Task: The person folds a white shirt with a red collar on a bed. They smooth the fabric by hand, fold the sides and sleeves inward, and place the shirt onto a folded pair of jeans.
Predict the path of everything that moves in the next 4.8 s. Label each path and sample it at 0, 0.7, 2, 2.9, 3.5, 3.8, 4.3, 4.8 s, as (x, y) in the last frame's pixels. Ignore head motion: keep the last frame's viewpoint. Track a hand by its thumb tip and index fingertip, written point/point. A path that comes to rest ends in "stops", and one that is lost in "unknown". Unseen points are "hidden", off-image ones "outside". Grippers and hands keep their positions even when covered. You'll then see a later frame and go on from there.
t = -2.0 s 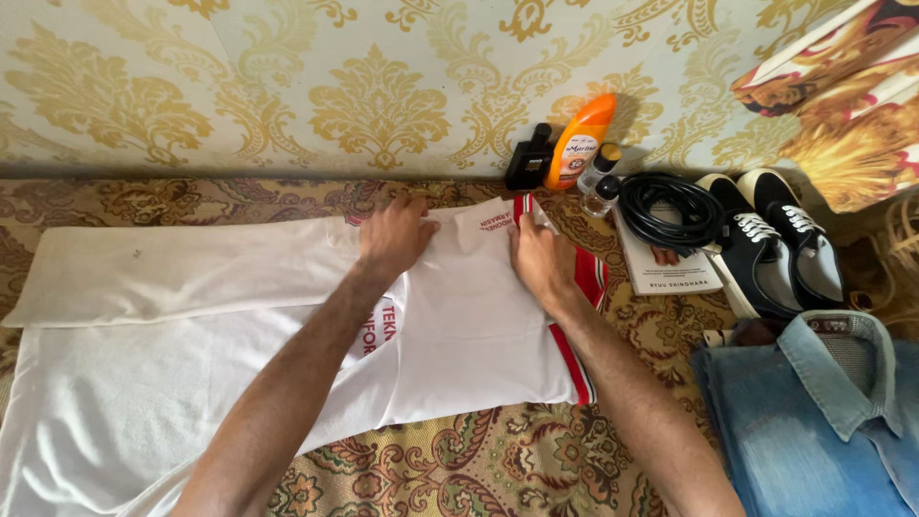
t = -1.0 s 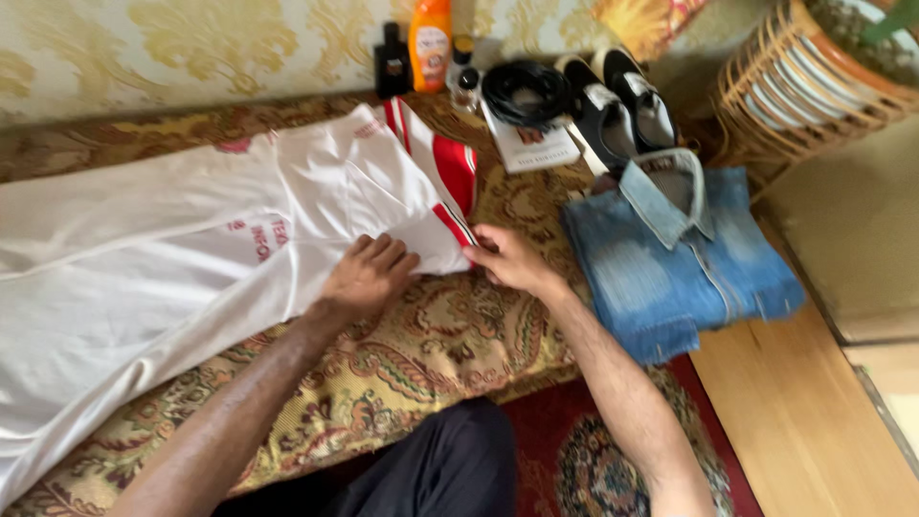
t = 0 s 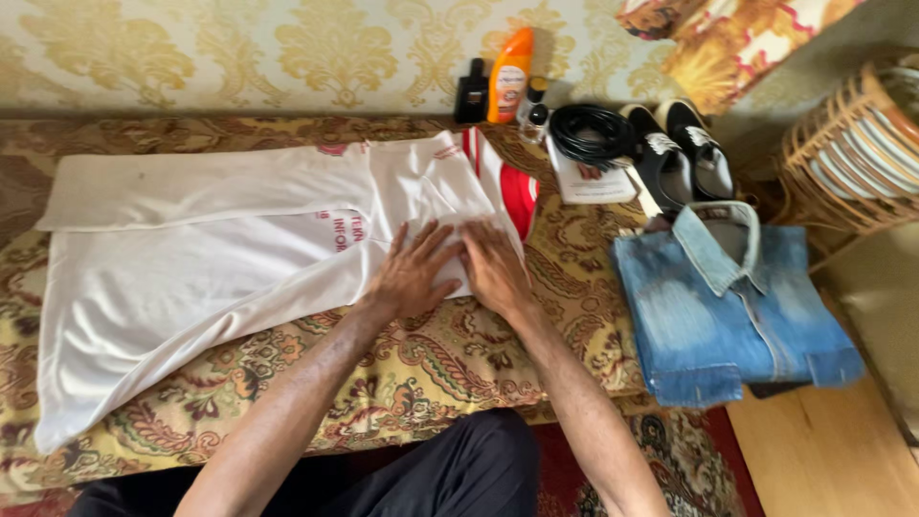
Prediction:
white polo shirt with red collar: (294, 237) (272, 247) (246, 229) (271, 218) (286, 218) (287, 224) (291, 231) (294, 231)
left hand: (459, 284)/(462, 241) (257, 346)/(243, 316) (16, 273)/(5, 274) (59, 265)/(32, 260) (132, 317)/(127, 313) (231, 298)/(220, 275) (249, 320)/(255, 308) (300, 310)/(305, 295)
right hand: (467, 251)/(465, 225) (365, 269)/(357, 250) (202, 249)/(221, 242) (235, 245)/(254, 237) (300, 231)/(301, 225) (360, 249)/(375, 234) (353, 250)/(364, 225) (431, 294)/(435, 281)

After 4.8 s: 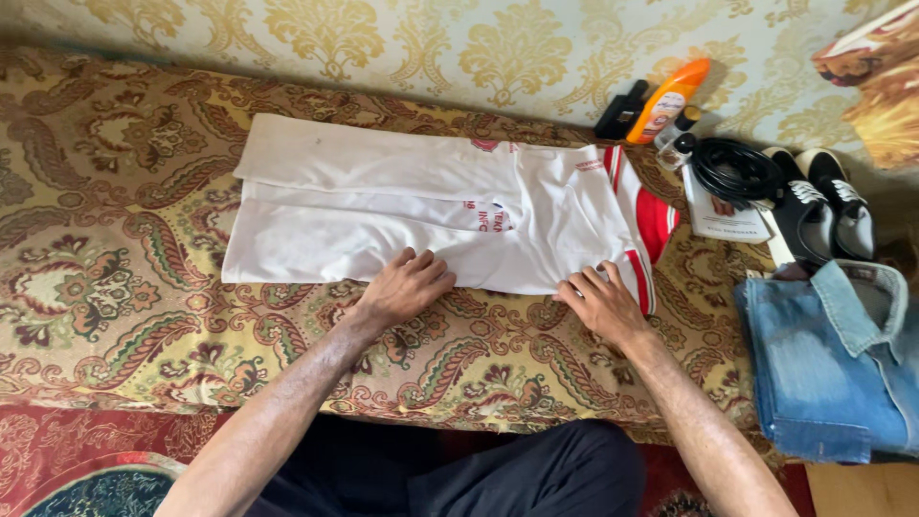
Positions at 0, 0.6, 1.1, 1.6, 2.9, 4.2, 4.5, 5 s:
left hand: (438, 291)/(447, 278) (440, 298)/(450, 288) (496, 308)/(498, 290) (555, 327)/(563, 284) (621, 288)/(633, 275) (253, 183)/(243, 174) (253, 173)/(246, 165) (277, 163)/(263, 159)
right hand: (559, 300)/(566, 289) (601, 294)/(602, 286) (652, 263)/(660, 264) (642, 277)/(663, 282) (708, 224)/(706, 220) (311, 284)/(305, 261) (250, 272)/(248, 240) (265, 269)/(261, 249)

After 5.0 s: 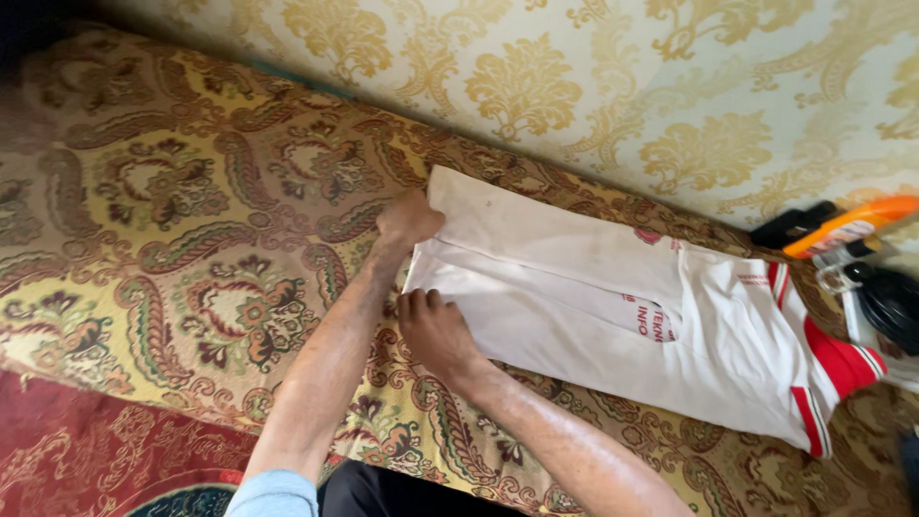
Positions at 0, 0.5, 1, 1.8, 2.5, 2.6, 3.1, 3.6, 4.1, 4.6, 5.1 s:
white polo shirt with red collar: (617, 302) (642, 316) (687, 335) (690, 332) (687, 329) (690, 326) (665, 324) (660, 328) (666, 325) (672, 321) (688, 324)
left hand: (436, 215)/(419, 206) (512, 182)/(508, 181) (644, 230)/(625, 226) (634, 341)/(624, 320) (552, 368)/(549, 362) (563, 377)/(550, 359) (631, 248)/(637, 220) (652, 222)/(634, 222) (631, 221)/(617, 208) (554, 213)/(525, 216) (562, 187)/(547, 191)
right hand: (411, 323)/(414, 302) (490, 304)/(502, 271) (637, 349)/(652, 315) (622, 388)/(641, 340) (617, 389)/(621, 377) (623, 372)/(630, 358) (649, 267)/(649, 265) (650, 264)/(644, 284) (632, 281)/(635, 274) (508, 340)/(521, 315) (556, 344)/(551, 341)

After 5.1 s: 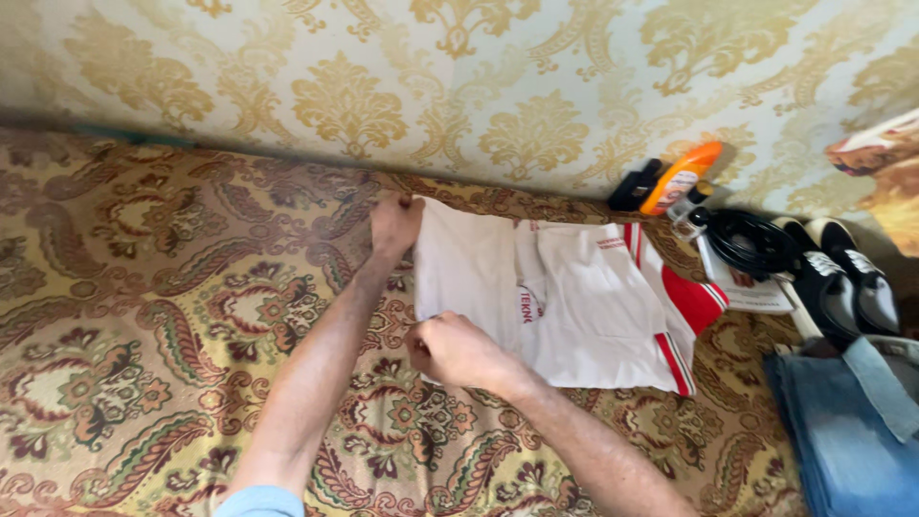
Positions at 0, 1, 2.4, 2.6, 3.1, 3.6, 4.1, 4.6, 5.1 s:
white polo shirt with red collar: (553, 302) (639, 315) (637, 342) (619, 337) (596, 348) (574, 331) (596, 346) (532, 344) (520, 340)
left hand: (421, 197)/(411, 204) (675, 218)/(661, 223) (637, 443)/(659, 403) (582, 414)/(602, 399) (554, 464)/(553, 403) (538, 404)/(552, 382) (497, 335)/(505, 301) (448, 280)/(446, 269) (447, 271)/(448, 263)
right hand: (419, 354)/(417, 352) (698, 374)/(688, 369) (651, 403)/(646, 429) (613, 406)/(603, 424) (600, 423)/(588, 415) (679, 362)/(653, 335) (707, 329)/(701, 308) (618, 289)/(618, 291) (584, 288)/(594, 283)

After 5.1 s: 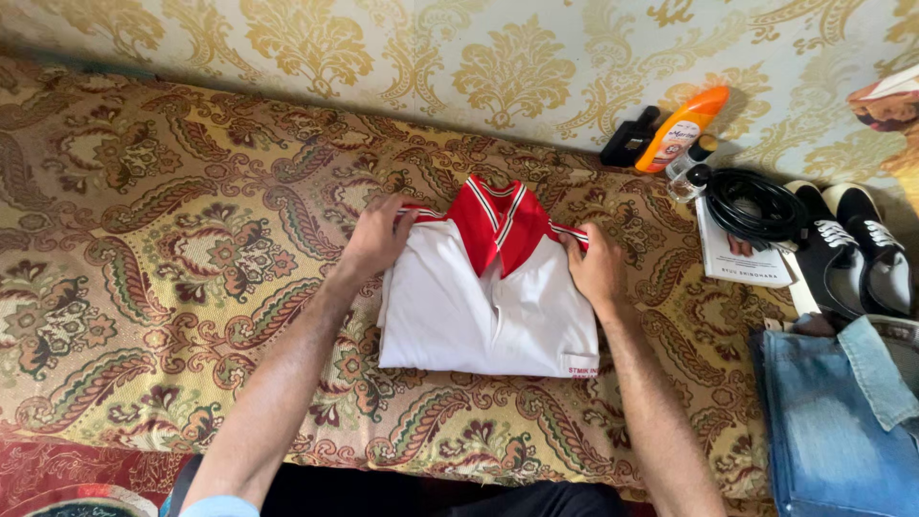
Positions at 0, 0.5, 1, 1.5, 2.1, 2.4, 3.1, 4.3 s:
left hand: (416, 211)/(419, 203) (412, 232)/(399, 195) (406, 189)/(392, 199) (473, 279)/(477, 267) (497, 303)/(494, 290) (503, 305)/(500, 291) (499, 295)/(501, 292) (501, 296)/(492, 290)
right hand: (565, 236)/(577, 232) (475, 212)/(502, 200) (483, 181)/(494, 181) (485, 217)/(500, 212) (505, 305)/(519, 296) (523, 300)/(532, 305) (526, 291)/(523, 290) (509, 299)/(512, 292)

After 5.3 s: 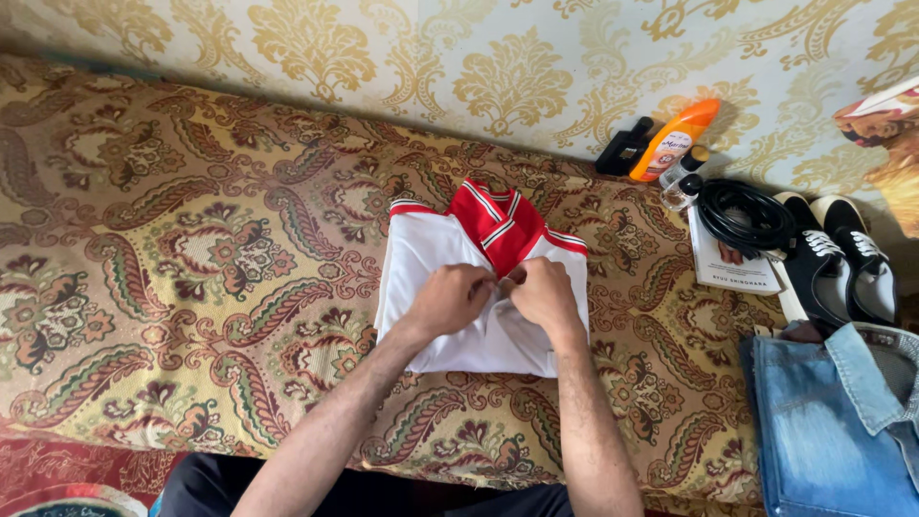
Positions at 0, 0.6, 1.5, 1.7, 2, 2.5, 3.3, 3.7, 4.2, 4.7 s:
left hand: (488, 288)/(493, 282) (499, 250)/(492, 249) (504, 253)/(501, 254) (504, 252)/(502, 253) (502, 253)/(498, 253) (497, 251)/(493, 243) (498, 246)/(493, 238) (496, 217)/(487, 216) (523, 212)/(498, 203) (487, 204)/(473, 186)
right hand: (505, 284)/(509, 279) (530, 264)/(523, 265) (515, 267)/(513, 260) (511, 265)/(509, 263) (505, 266)/(505, 268) (513, 267)/(508, 269) (490, 199)/(511, 202) (546, 219)/(553, 205) (565, 222)/(559, 219) (580, 224)/(566, 214)

